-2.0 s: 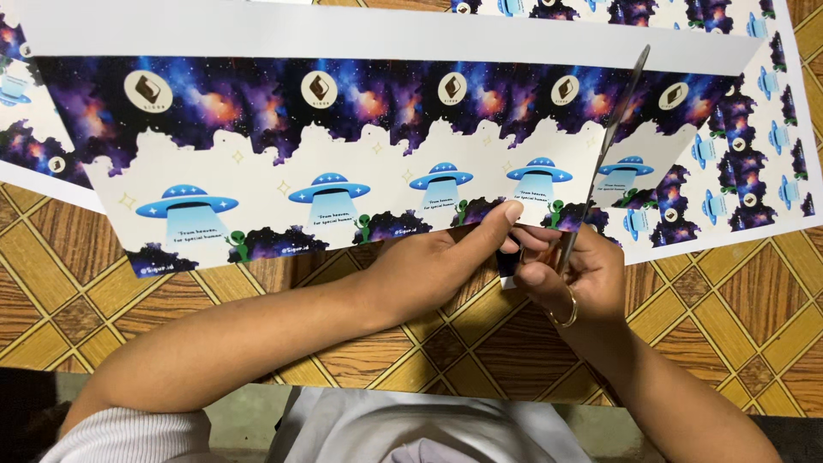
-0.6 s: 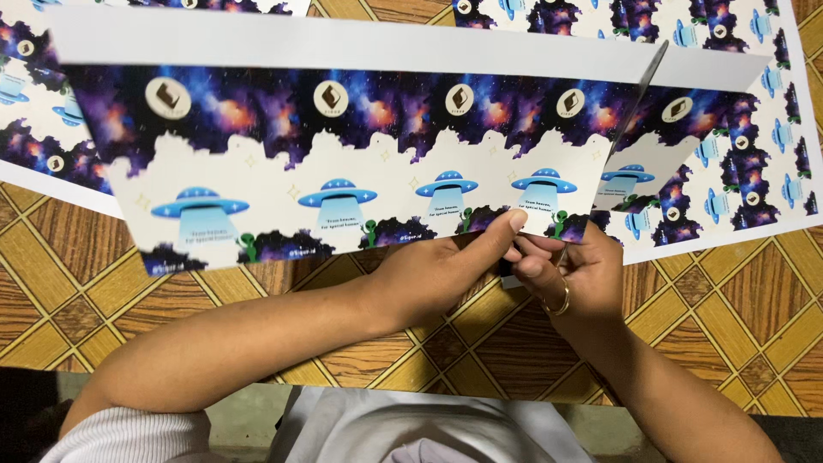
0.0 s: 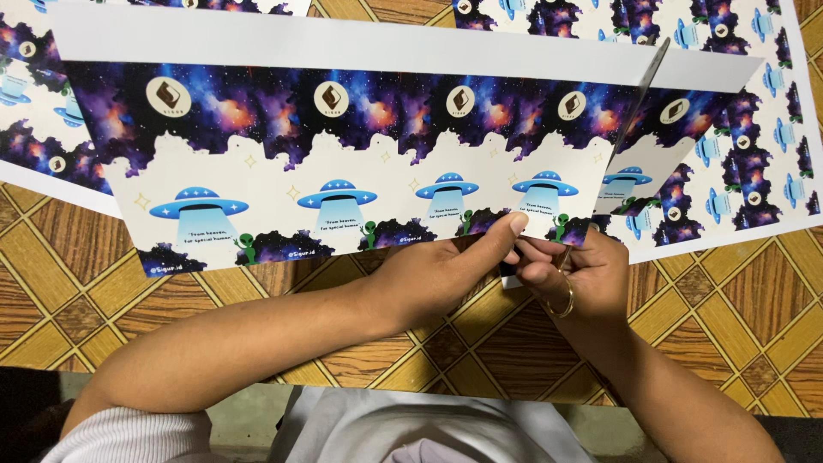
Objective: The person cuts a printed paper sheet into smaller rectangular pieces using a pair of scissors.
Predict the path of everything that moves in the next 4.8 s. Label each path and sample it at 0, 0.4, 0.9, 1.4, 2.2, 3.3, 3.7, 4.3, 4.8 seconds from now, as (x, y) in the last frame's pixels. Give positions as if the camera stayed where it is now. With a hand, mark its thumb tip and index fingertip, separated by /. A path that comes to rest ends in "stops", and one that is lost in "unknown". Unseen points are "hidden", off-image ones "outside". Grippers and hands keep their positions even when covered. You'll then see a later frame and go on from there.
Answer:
UFO-printed paper strip: (388, 144) (388, 144) (394, 139) (363, 124) (465, 90) (414, 87) (412, 84) (426, 92) (429, 92)
gold-handled metal scissors: (586, 206) (587, 207) (579, 207) (590, 184) (701, 135) (538, 221) (539, 220) (520, 223) (521, 223)
left hand: (513, 208)/(466, 281) (506, 209)/(471, 277) (505, 201)/(484, 265) (503, 196)/(495, 251) (476, 160)/(490, 165) (457, 136)/(482, 178) (457, 132)/(484, 183) (476, 151)/(490, 191) (480, 153)/(492, 200)
right hand: (520, 266)/(545, 277) (522, 261)/(548, 273) (521, 250)/(535, 253) (528, 229)/(524, 225) (621, 156)/(620, 170) (500, 281)/(493, 267) (499, 276)/(491, 265) (481, 305)/(487, 272) (481, 301)/(489, 273)

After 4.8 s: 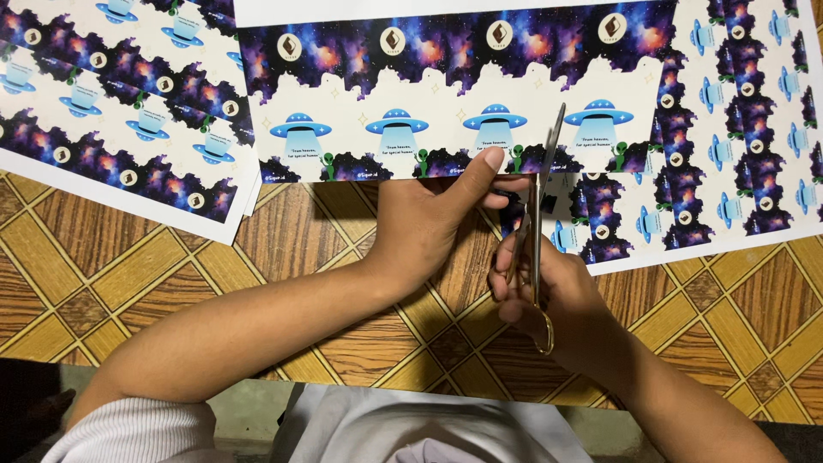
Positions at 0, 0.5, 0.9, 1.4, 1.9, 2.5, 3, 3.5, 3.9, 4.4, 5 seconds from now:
UFO-printed paper strip: (447, 90) (448, 90) (448, 90) (446, 91) (446, 91) (444, 90) (445, 94) (467, 105) (468, 106) (467, 107) (486, 118)
gold-handled metal scissors: (535, 225) (537, 225) (538, 225) (537, 222) (536, 222) (535, 220) (534, 218) (549, 219) (549, 217) (549, 215) (563, 220)
left hand: (499, 154)/(508, 202) (500, 155)/(514, 200) (501, 155)/(509, 208) (501, 159)/(506, 198) (499, 158)/(485, 224) (500, 155)/(488, 220) (500, 159)/(482, 226) (515, 179)/(494, 246) (514, 180)/(499, 242) (515, 179)/(510, 237) (524, 199)/(506, 259)
right hand: (494, 303)/(501, 275) (492, 301)/(501, 276) (496, 305)/(502, 275) (491, 297)/(504, 274) (496, 298)/(504, 277) (491, 301)/(512, 285) (489, 293)/(516, 288) (494, 300)/(518, 279) (495, 297)/(522, 281) (495, 292)/(525, 283) (508, 290)/(517, 229)

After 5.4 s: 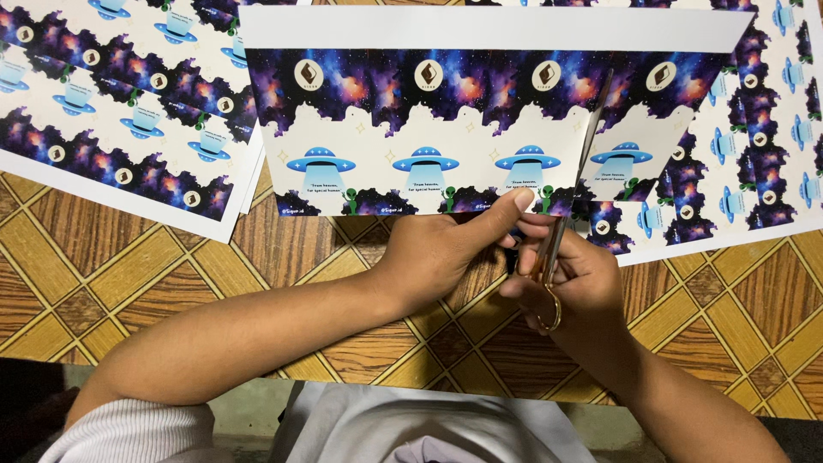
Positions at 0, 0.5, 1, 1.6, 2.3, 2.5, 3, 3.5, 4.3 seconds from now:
UFO-printed paper strip: (481, 113) (490, 126) (489, 126) (487, 129) (495, 139) stops
gold-handled metal scissors: (562, 216) (572, 214) (574, 213) (574, 211) (583, 209) (586, 212) (596, 210) stops
left hand: (523, 195)/(505, 258) (517, 208)/(500, 264) (520, 218)/(507, 269) (521, 215)/(509, 266) (538, 215)/(525, 269) (540, 216)/(529, 265) (534, 224)/(532, 261) (538, 231)/(537, 261) (524, 233)/(520, 265)
right hand: (503, 288)/(518, 227) (506, 273)/(523, 245) (510, 275)/(521, 241) (506, 275)/(519, 236) (513, 269)/(526, 250) (514, 277)/(525, 257) (530, 287)/(535, 273) (527, 282)/(544, 273) (540, 293)/(542, 275)

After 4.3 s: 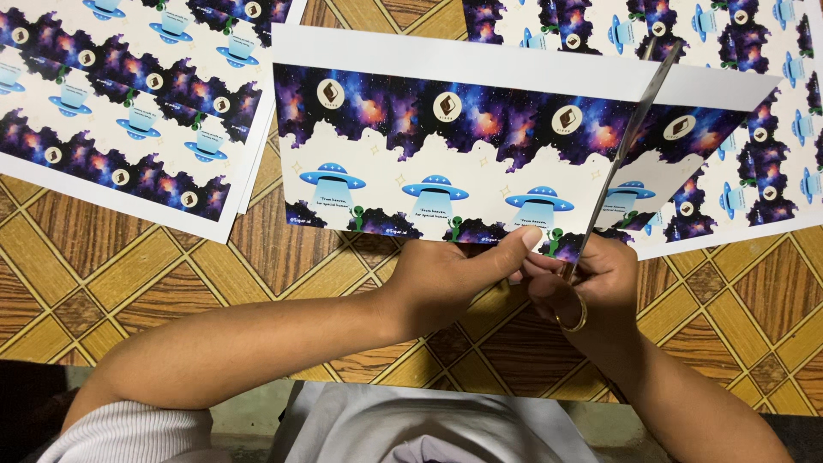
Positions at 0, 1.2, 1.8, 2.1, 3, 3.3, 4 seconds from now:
UFO-printed paper strip: (491, 144) (442, 148) (510, 105) (504, 89) (418, 73) (413, 77) (380, 93)
gold-handled metal scissors: (595, 211) (586, 195) (702, 162) (678, 144) (539, 229) (505, 247) (534, 237)
left hand: (521, 233)/(517, 264) (509, 229)/(505, 270) (498, 178)/(512, 203) (493, 162)/(500, 180) (436, 142)/(448, 158) (438, 153)/(451, 160) (414, 161)/(433, 164)
right hand: (538, 292)/(540, 274) (527, 262)/(530, 257) (598, 196)/(611, 202) (589, 186)/(613, 190) (491, 313)/(487, 277) (481, 317)/(477, 278) (503, 304)/(490, 286)

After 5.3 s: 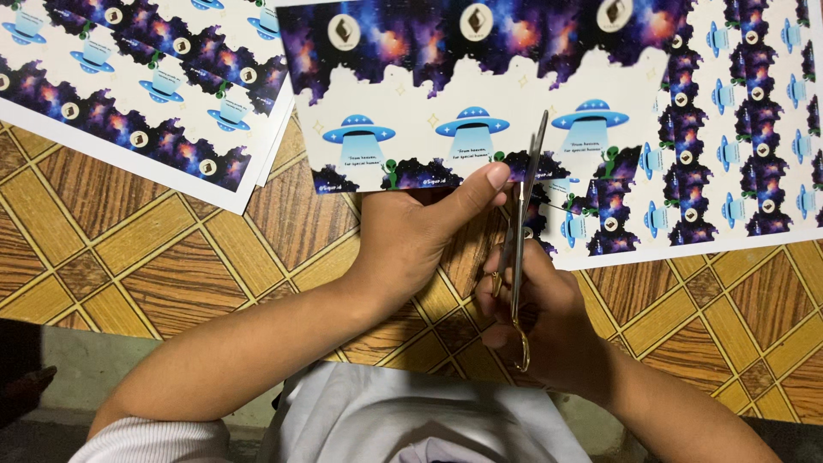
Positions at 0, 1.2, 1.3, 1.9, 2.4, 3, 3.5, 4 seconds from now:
UFO-printed paper strip: (476, 93) (479, 90) (479, 91) (487, 92) (503, 92) (495, 90) stops
left hand: (504, 169)/(506, 215) (499, 168)/(495, 198) (503, 167)/(502, 213) (508, 167)/(508, 198) (529, 164)/(522, 211) (519, 167)/(515, 190) (519, 169)/(511, 194) (519, 167)/(508, 195)
right hand: (481, 322)/(493, 279) (482, 326)/(487, 276) (496, 339)/(485, 276) (509, 336)/(492, 273) (518, 340)/(496, 274) (512, 333)/(504, 279) (495, 324)/(505, 292) (491, 308)/(505, 290)

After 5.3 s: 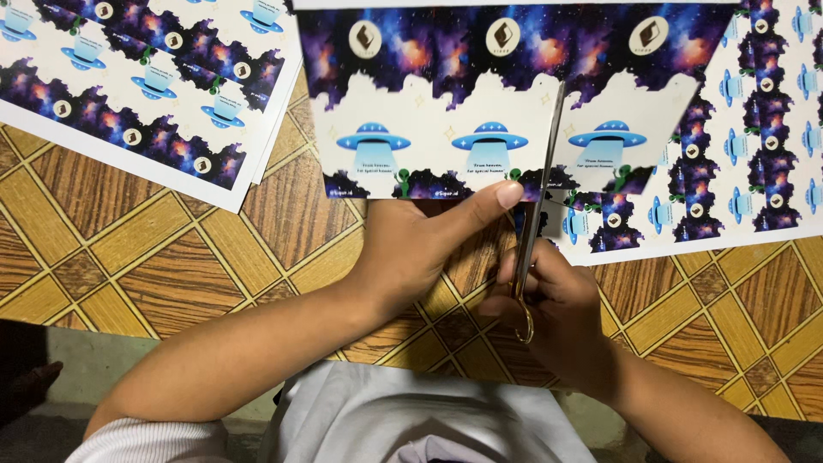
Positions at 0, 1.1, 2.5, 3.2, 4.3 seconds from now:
UFO-printed paper strip: (496, 100) (523, 118) (536, 143) (533, 145) (537, 168)
gold-handled metal scissors: (534, 213) (543, 226) (564, 226) (564, 223) (598, 226)
left hand: (512, 188)/(455, 233) (488, 170)/(479, 164) (507, 195)/(507, 190) (505, 196)/(498, 189) (518, 224)/(500, 212)
right hand: (481, 308)/(510, 288) (487, 299)/(512, 282) (503, 293)/(520, 266) (500, 287)/(523, 280) (541, 311)/(523, 279)

